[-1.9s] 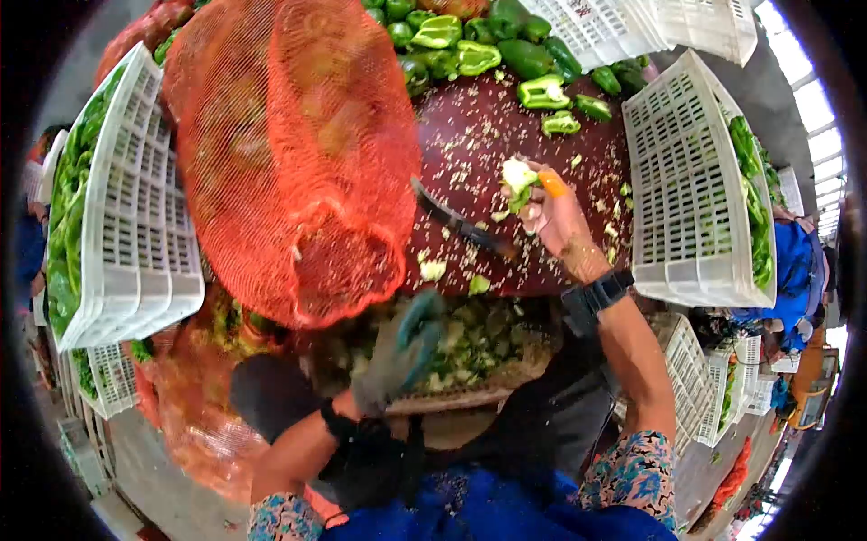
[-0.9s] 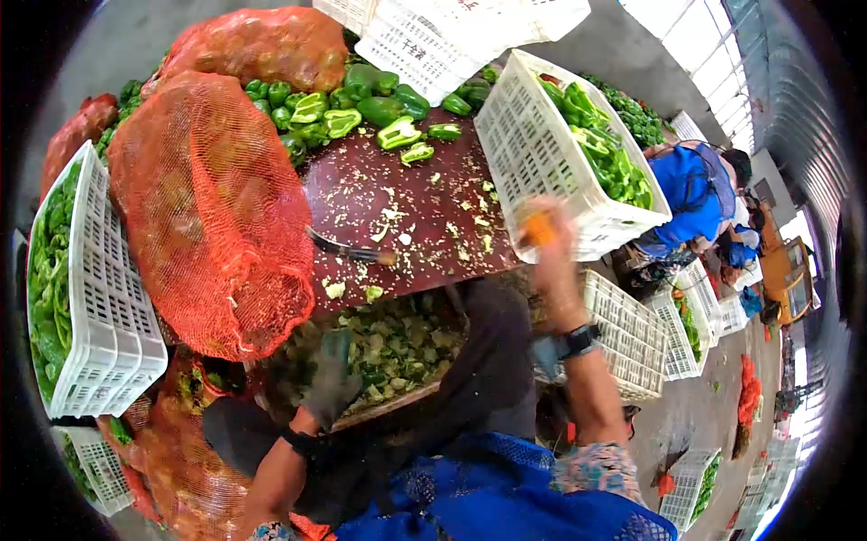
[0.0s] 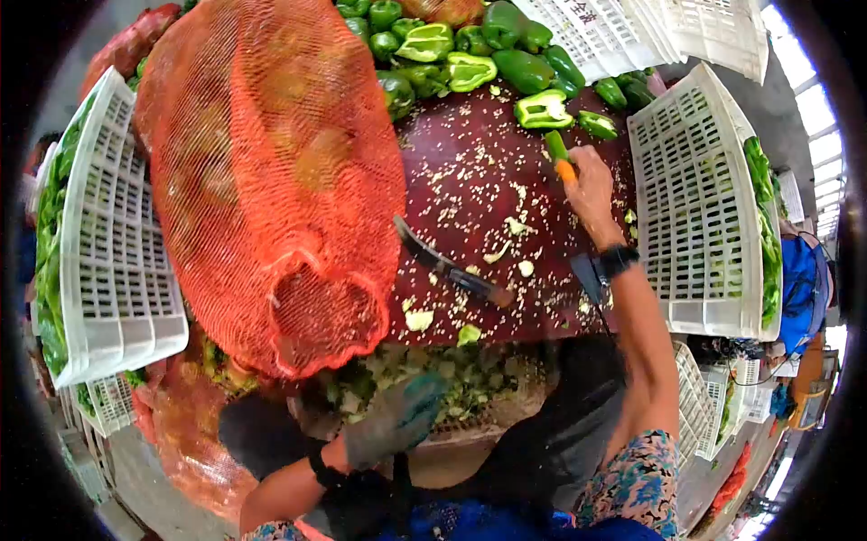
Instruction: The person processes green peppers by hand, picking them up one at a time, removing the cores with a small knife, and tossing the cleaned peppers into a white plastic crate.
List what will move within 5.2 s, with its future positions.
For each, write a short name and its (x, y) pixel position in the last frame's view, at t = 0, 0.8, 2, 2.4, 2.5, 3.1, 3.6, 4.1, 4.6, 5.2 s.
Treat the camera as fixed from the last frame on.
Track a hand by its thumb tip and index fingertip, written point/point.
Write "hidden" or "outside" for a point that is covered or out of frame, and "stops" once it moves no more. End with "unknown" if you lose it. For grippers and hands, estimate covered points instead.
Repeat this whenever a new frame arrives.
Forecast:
small green pepper piece: (555, 146) (416, 387) (392, 429) (376, 428) (379, 422) (390, 408) (387, 413) (383, 418) (379, 423) hidden
left hand: (433, 411)/(442, 377) (393, 402)/(417, 385) (376, 419)/(413, 398) (345, 414)/(385, 391) (349, 409)/(386, 385) (389, 406)/(397, 382) (383, 413)/(398, 390) (411, 441)/(417, 416) (375, 405)/(390, 396) (415, 391)/(435, 398)
right hand: (560, 169)/(565, 163) (425, 417)/(412, 404) (460, 415)/(450, 428) (472, 400)/(477, 390) (443, 422)/(446, 412) (400, 413)/(402, 411) (417, 402)/(421, 395) (443, 398)/(418, 374) (398, 446)/(396, 436) (774, 270)/(796, 260)

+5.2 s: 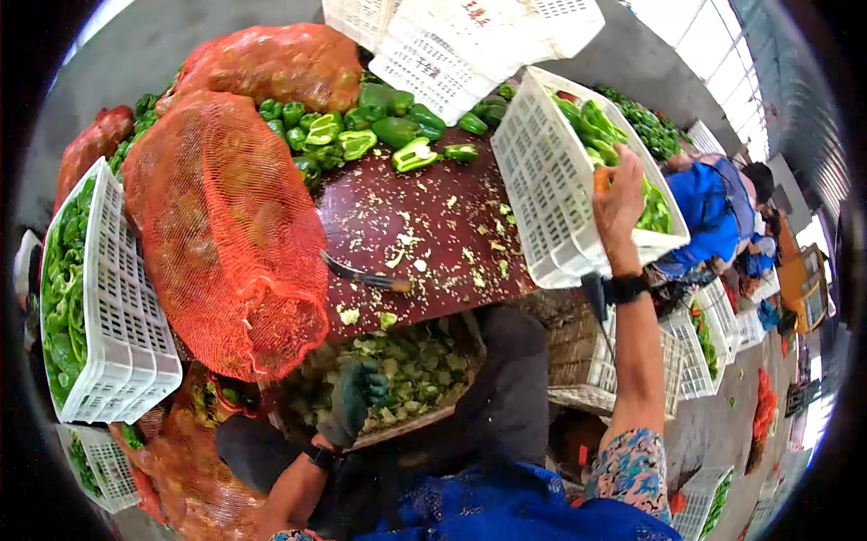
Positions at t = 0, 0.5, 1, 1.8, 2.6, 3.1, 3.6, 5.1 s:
dark green pepper half: (459, 153) (456, 151) (453, 185) (347, 398) (366, 417) (361, 406) (351, 394) (348, 389)
left hand: (355, 361)/(374, 369) (359, 361)/(374, 368) (360, 357)/(377, 358) (342, 383)/(350, 361) (379, 418)/(363, 385) (377, 404)/(364, 375) (334, 368)/(353, 355) (321, 361)/(348, 358)
right hand: (590, 172)/(606, 153) (464, 162)/(463, 144) (445, 186)/(448, 181) (358, 412)/(359, 393) (365, 417)/(367, 408) (360, 414)/(367, 398) (393, 361)/(393, 346) (366, 395)/(362, 374)

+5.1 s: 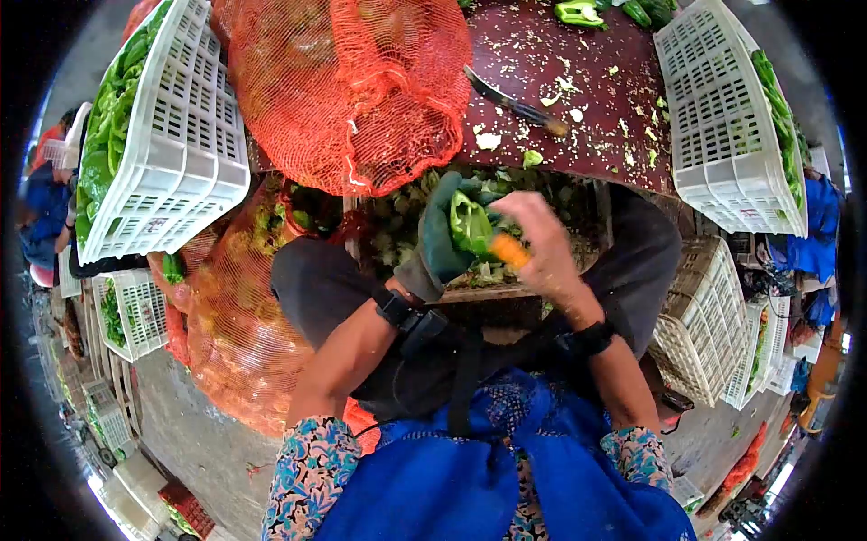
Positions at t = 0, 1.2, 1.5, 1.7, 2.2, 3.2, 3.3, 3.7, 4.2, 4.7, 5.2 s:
dark green pepper half: (470, 225) (527, 197) (557, 197) (613, 206) (785, 70) hidden hidden hidden hidden hidden hidden
large green pepper half: (580, 15) (580, 15) (580, 15) (580, 15) (580, 15) (571, 14) (567, 32) (450, 167) (463, 221) (455, 202) (514, 215)
white pepper core: hidden hidden hidden hidden hidden hidden hidden (466, 184) (459, 223) (489, 206) (575, 161)
left hand: (446, 181)/(481, 187) (499, 227)/(497, 192) (518, 239)/(521, 191) (509, 246)/(514, 205) (512, 254)/(517, 227) (492, 222)/(497, 195) (492, 208)/(491, 179) (433, 154)/(469, 144) (455, 205)/(470, 187) (429, 182)/(466, 178) (510, 234)/(494, 168)
right hand: (497, 236)/(502, 206) (557, 186)/(538, 179) (576, 196)/(561, 181) (624, 206)/(618, 183) (788, 133)/(802, 127) (576, 24)/(581, 22) (568, 33)/(574, 37) (472, 162)/(462, 164) (466, 236)/(461, 213) (492, 210)/(492, 191) (532, 186)/(509, 178)

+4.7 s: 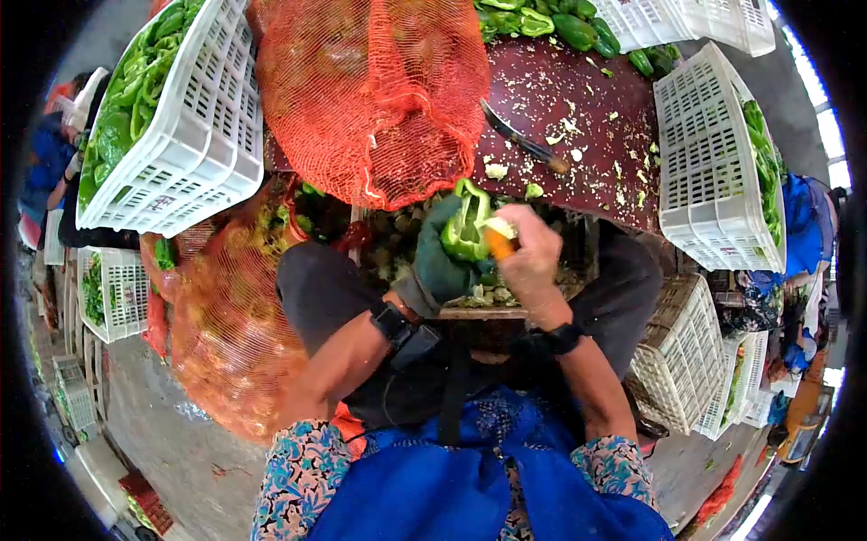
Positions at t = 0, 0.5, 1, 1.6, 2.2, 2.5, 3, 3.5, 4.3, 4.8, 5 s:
large green pepper half: (466, 222) (517, 239) (483, 216) (480, 222) (477, 212) (479, 215) (475, 222) (480, 218) (541, 200) (539, 203) (544, 219)
white pepper core: (500, 227) (574, 195) stops
left hand: (444, 201)/(478, 201) (513, 255)/(506, 195) (494, 228)/(477, 190) (459, 197)/(501, 206) (484, 237)/(485, 199) (482, 219)/(489, 195) (452, 192)/(502, 202) (467, 202)/(468, 185) (510, 263)/(506, 223) (524, 269)/(529, 217) (503, 247)/(499, 206)
right hand: (501, 232)/(503, 215) (534, 215)/(512, 207) (492, 245)/(489, 216) (539, 227)/(544, 229) (484, 228)/(484, 221) (483, 224)/(482, 230) (555, 219)/(555, 222) (481, 227)/(477, 223) (570, 209)/(548, 195) (567, 220)/(543, 199) (569, 224)/(545, 211)

